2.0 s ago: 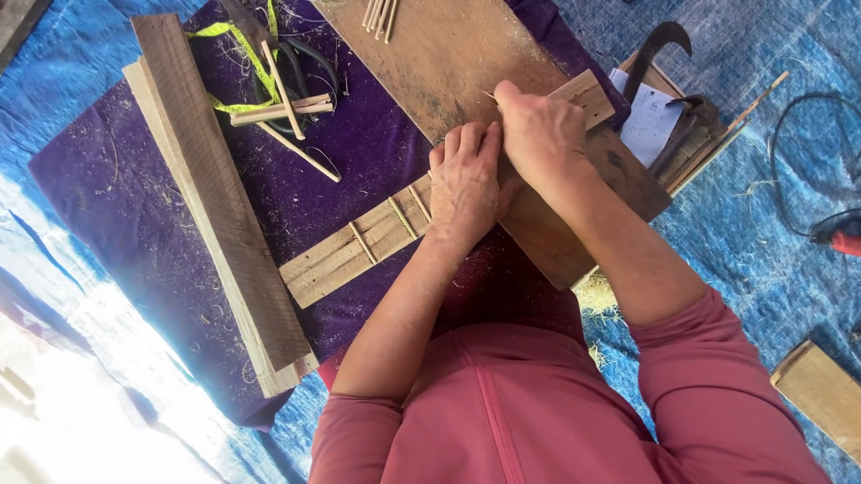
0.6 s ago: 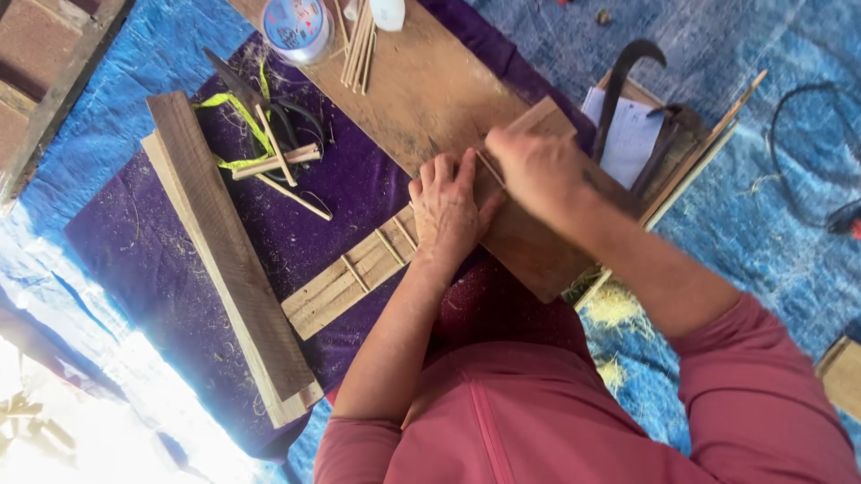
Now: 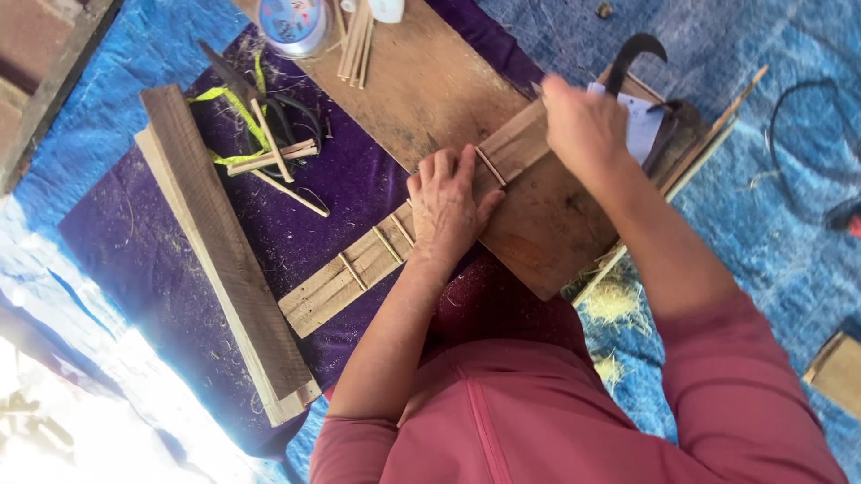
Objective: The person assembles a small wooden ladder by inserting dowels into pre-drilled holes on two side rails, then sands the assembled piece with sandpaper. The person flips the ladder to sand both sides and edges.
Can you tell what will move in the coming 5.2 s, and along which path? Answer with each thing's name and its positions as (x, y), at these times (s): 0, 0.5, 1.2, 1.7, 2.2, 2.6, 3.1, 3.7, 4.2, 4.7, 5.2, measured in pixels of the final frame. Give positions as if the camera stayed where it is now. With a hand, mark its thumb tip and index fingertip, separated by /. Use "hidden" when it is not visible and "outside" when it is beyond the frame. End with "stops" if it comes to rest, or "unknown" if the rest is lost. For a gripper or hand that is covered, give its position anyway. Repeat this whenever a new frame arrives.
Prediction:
folded piece of sandpaper: (537, 89) (527, 79) (549, 127) (543, 114) (503, 130) (471, 142) (543, 211) (526, 216) (524, 232) (510, 241) (552, 198)
left hand: (498, 200)/(472, 151) (496, 199)/(468, 154) (497, 197)/(466, 150) (499, 200)/(469, 153) (498, 199)/(469, 153) (494, 201)/(466, 155) (515, 215)/(489, 186) (512, 249)/(511, 255) (528, 268)/(506, 221) (518, 258)/(512, 233) (519, 253)/(489, 216)
right hand: (548, 109)/(552, 109) (543, 96)/(540, 94) (559, 142)/(558, 149) (554, 137)/(558, 134) (515, 125)/(516, 119) (493, 153)/(491, 155) (541, 206)/(527, 196) (527, 244)/(521, 216) (531, 256)/(527, 215) (519, 265)/(517, 211) (560, 218)/(562, 210)

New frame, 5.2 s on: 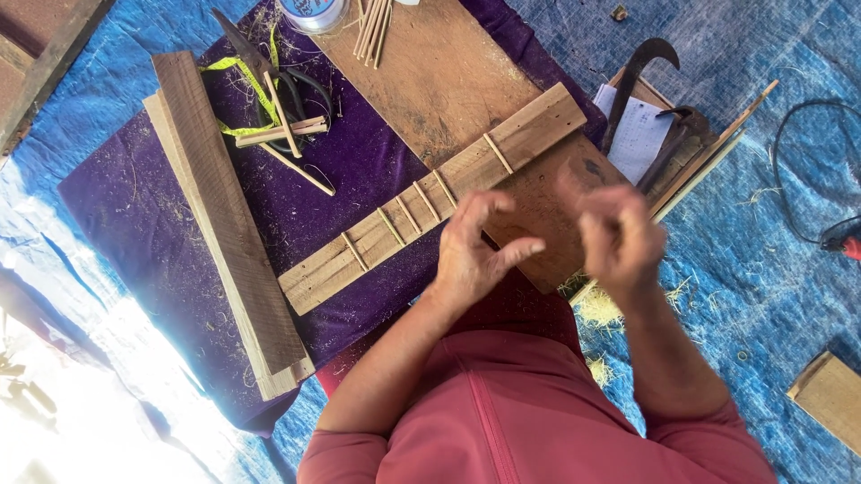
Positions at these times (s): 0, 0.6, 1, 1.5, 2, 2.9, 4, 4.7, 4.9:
wooden plank with dowel rungs: (432, 199) (439, 200) (436, 198) (443, 198) (440, 209) (442, 230) (460, 221) stops
folded piece of sandpaper: (576, 192) (497, 122) (496, 109) (538, 41) (653, 80) (624, 164) (563, 128) (606, 90) (585, 80)
left hand: (540, 245)/(512, 205) (504, 187)/(477, 143) (509, 177)/(477, 140) (510, 181)/(478, 135) (508, 215)/(488, 160) (330, 327)/(301, 295) (351, 347)/(338, 324) (355, 340)/(345, 321) (355, 339)/(344, 319)
right hand: (582, 213)/(585, 205) (509, 135)/(493, 129) (494, 127)/(495, 125) (543, 57)/(548, 31) (650, 90)/(645, 84) (627, 166)/(627, 149) (563, 147)/(561, 139) (608, 114)/(605, 78) (583, 112)/(584, 118)

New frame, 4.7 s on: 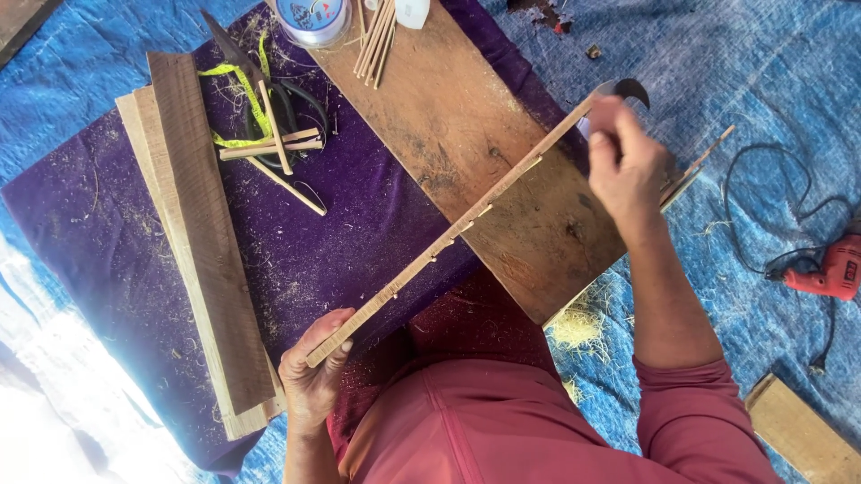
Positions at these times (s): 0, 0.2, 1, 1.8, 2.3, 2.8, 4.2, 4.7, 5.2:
wooden plank with dowel rungs: (464, 223) (457, 224) (454, 211) (458, 222) (464, 225) (472, 224) (515, 173) (522, 163) (521, 162)
folded piece of sandpaper: (603, 112) (580, 101) (592, 73) (545, 136) (501, 183) (508, 188) (475, 207) (491, 190) (402, 265)
left hand: (349, 344)/(341, 324) (349, 343)/(340, 322) (347, 335)/(336, 309) (349, 338)/(341, 317) (354, 345)/(345, 323) (359, 339)/(351, 319) (411, 287)/(407, 265) (412, 281)/(408, 259) (407, 277)/(410, 281)
right hand: (603, 134)/(602, 101) (577, 131)/(577, 137) (591, 93)/(598, 115) (539, 161)/(562, 178) (505, 200)/(514, 201) (508, 209)/(519, 207) (472, 238)/(479, 227) (488, 219)/(504, 216) (409, 293)/(389, 272)

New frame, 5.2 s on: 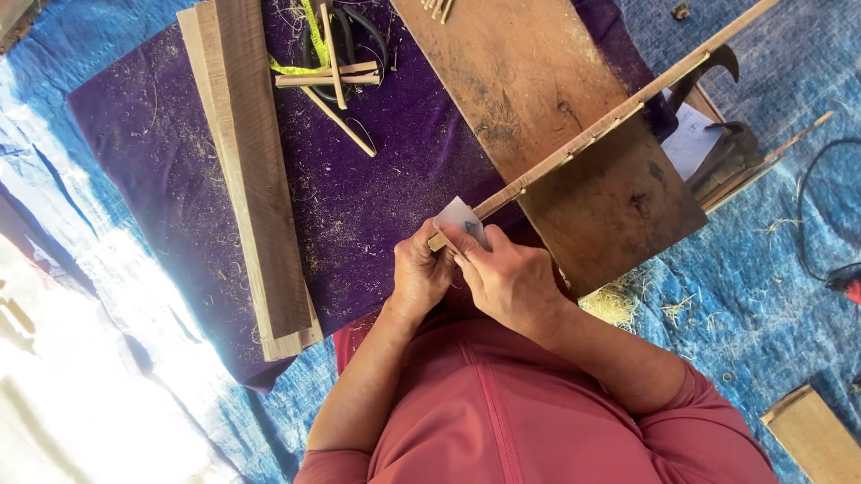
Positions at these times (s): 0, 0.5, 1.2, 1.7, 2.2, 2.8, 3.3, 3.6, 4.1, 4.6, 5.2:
wooden plank with dowel rungs: (608, 124) (589, 119) (578, 118) (576, 118) (593, 110) (591, 116) (539, 152) (532, 142) (531, 156) (506, 138) (532, 144)
folded piece of sandpaper: (460, 223) (466, 221) (464, 236) (476, 229) (529, 164) (496, 191) (509, 176) (518, 167) (545, 139) (460, 199) (564, 114)
left hand: (459, 238)/(462, 242) (445, 227)/(457, 204) (426, 219)/(442, 200) (438, 230)/(455, 200) (478, 258)/(469, 236) (466, 233)/(468, 210) (486, 224)/(480, 195) (477, 227)/(464, 202) (470, 216)/(467, 196) (432, 240)/(419, 216) (433, 254)/(427, 234)
right hand: (463, 254)/(445, 229) (465, 254)/(461, 233) (477, 262)/(460, 241) (492, 235)/(486, 220) (519, 201)/(516, 183) (505, 218)/(501, 209) unknown

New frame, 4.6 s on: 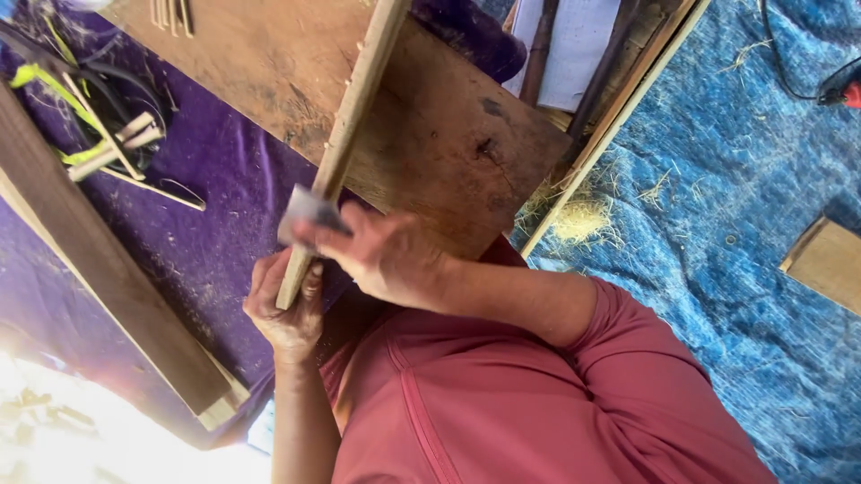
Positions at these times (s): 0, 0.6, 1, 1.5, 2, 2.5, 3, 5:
wooden plank with dowel rungs: (352, 114) (377, 111) (382, 99) (390, 75) (385, 81) (372, 99) (375, 119) (366, 89)
folded piece of sandpaper: (311, 221) (383, 66) (388, 63) outside outside (398, 24) (340, 144) (407, 34)
left hand: (321, 265)/(298, 244) (331, 278)/(317, 258) (327, 278)/(318, 257) (323, 279)/(317, 259) (322, 274)/(315, 254) (321, 271)/(315, 251) (319, 278)/(324, 266) outside
right hand: (331, 232)/(300, 216) (392, 123)/(389, 111) (418, 92)/(400, 85) outside outside (404, 58)/(402, 49) (368, 148)/(323, 120) (413, 77)/(401, 35)

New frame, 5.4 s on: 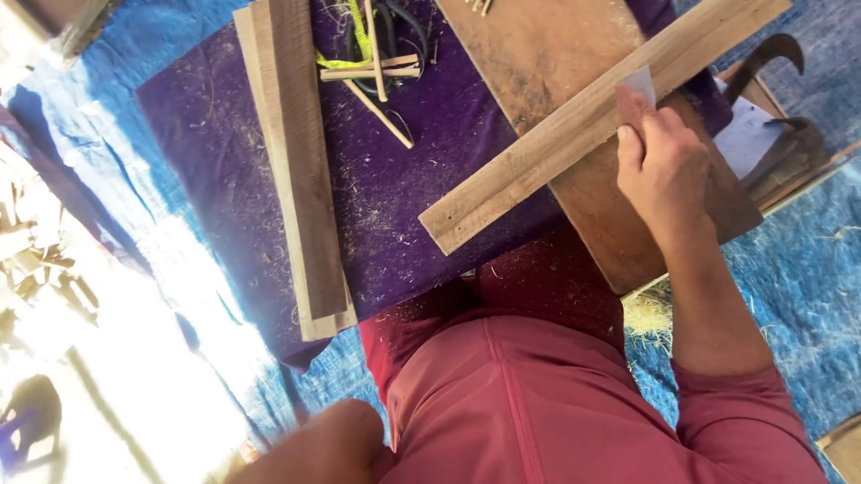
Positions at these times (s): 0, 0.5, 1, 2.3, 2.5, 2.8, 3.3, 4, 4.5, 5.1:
wooden plank with dowel rungs: (603, 114) (594, 125) (577, 140) (572, 121) (577, 122) (576, 125) (598, 114) (605, 105) (600, 109) (597, 104)
folded piece of sandpaper: (636, 97) (646, 85) (668, 93) (577, 76) outside (600, 64) (515, 148) (491, 162) (503, 162) (602, 96)
left hand: (460, 297)/(398, 238) (476, 255)/(448, 206) (440, 238)/(398, 186) (439, 227)/(438, 185) (441, 229)/(441, 188) (443, 231)/(442, 189) (448, 227)/(444, 182) (479, 243)/(471, 189) (471, 237)/(462, 186) (471, 237)/(464, 183)
right hand: (620, 139)/(630, 112) (624, 138)/(616, 109) (642, 134)/(638, 135) (594, 93)/(586, 83) (672, 25)/(660, 4) (600, 103)/(593, 87) (534, 182)/(522, 170) (515, 185)/(499, 170) (523, 188)/(501, 166) (586, 138)/(572, 117)

